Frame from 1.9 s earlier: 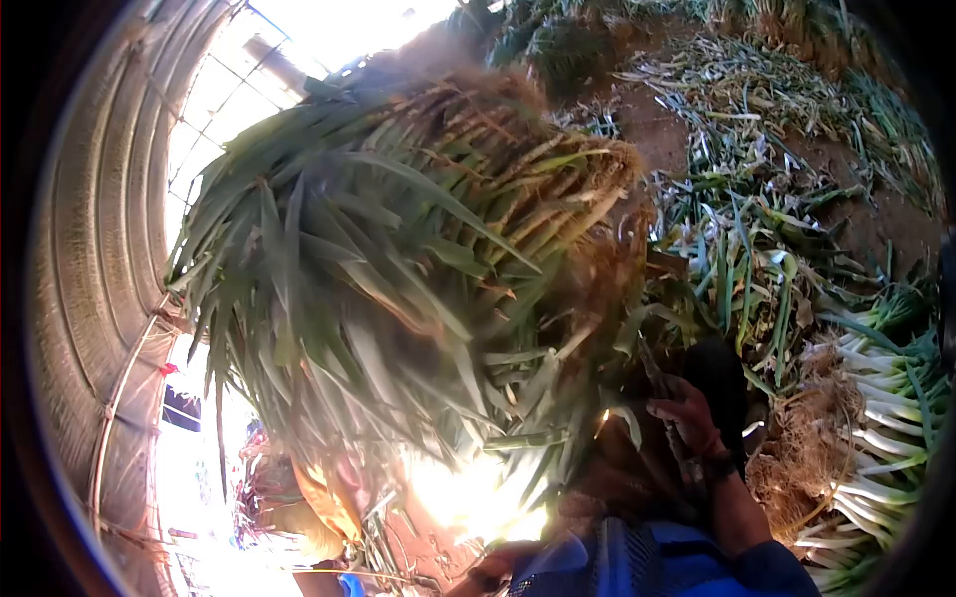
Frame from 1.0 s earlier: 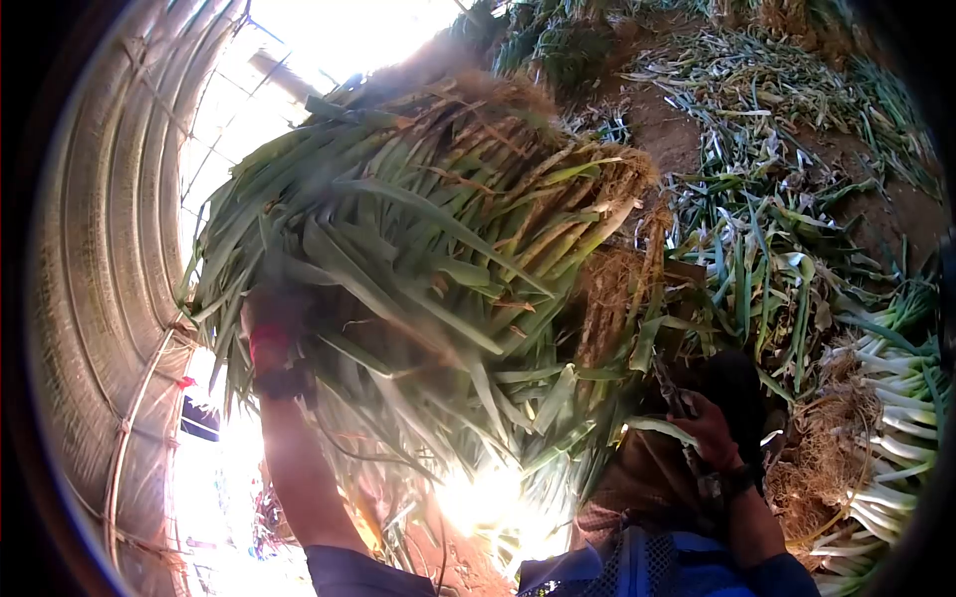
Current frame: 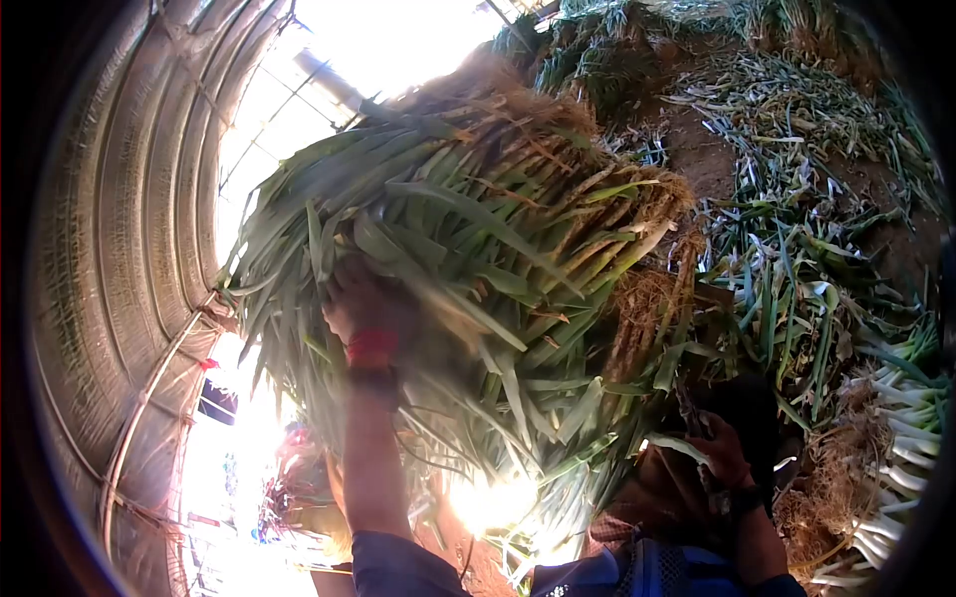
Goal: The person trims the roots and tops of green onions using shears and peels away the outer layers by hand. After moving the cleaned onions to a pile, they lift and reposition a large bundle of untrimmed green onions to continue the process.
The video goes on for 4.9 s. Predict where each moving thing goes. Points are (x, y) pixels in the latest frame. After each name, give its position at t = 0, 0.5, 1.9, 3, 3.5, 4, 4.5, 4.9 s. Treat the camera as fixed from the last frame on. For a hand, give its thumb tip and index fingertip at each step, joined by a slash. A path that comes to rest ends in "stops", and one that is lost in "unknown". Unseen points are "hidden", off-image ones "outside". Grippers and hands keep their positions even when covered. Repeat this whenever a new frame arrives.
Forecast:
small bunch of untrimmed green onions: hidden hidden hidden hidden hidden (453, 173) (458, 181) (472, 211)
left hand: (395, 274)/(346, 240) (408, 266)/(397, 266) (474, 358)/(410, 302) (405, 312)/(398, 300) (415, 298)/(378, 259) (381, 242)/(349, 191) (384, 259)/(369, 244) (443, 307)/(423, 286)

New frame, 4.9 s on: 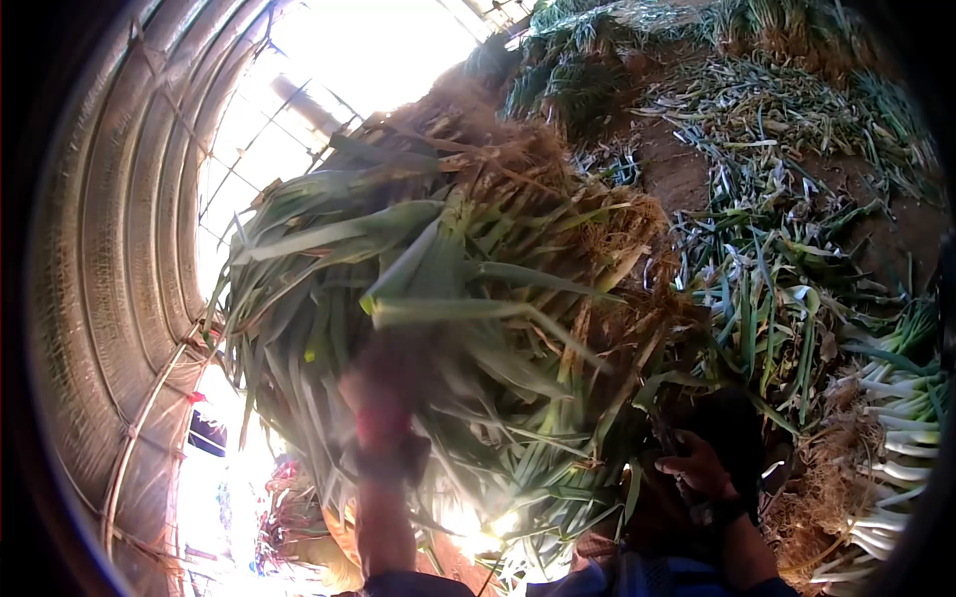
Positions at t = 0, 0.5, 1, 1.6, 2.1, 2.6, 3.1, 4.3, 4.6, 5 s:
metal shears: (668, 436) (667, 444) (668, 447) (672, 441) (670, 452) (695, 462) (699, 464) (696, 431) (685, 432) (653, 461)
small bunch of untrimmed green onions: (436, 257) (467, 365) (561, 405) (616, 382) (616, 382) (616, 382) (616, 382) (606, 395) (608, 402) (609, 402)
loose green onion leaves: hidden hidden hidden (636, 338) (624, 391) (761, 370) (669, 370) hidden hidden hidden
left hand: (413, 355)/(392, 335) (528, 467)/(506, 460) (564, 516)/(560, 490) (580, 332)/(582, 307) (546, 432)/(538, 419) (758, 369)/(756, 351) (698, 386)/(696, 377) (610, 436)/(599, 404) stops
right hand: (662, 459)/(665, 438) (661, 463)/(664, 441) (660, 461)/(665, 440) (667, 463)/(672, 439) (672, 476)/(686, 451) (697, 489)/(707, 458) (705, 493)/(716, 458) (701, 476)/(719, 431) (693, 467)/(710, 418) (656, 501)/(662, 456)

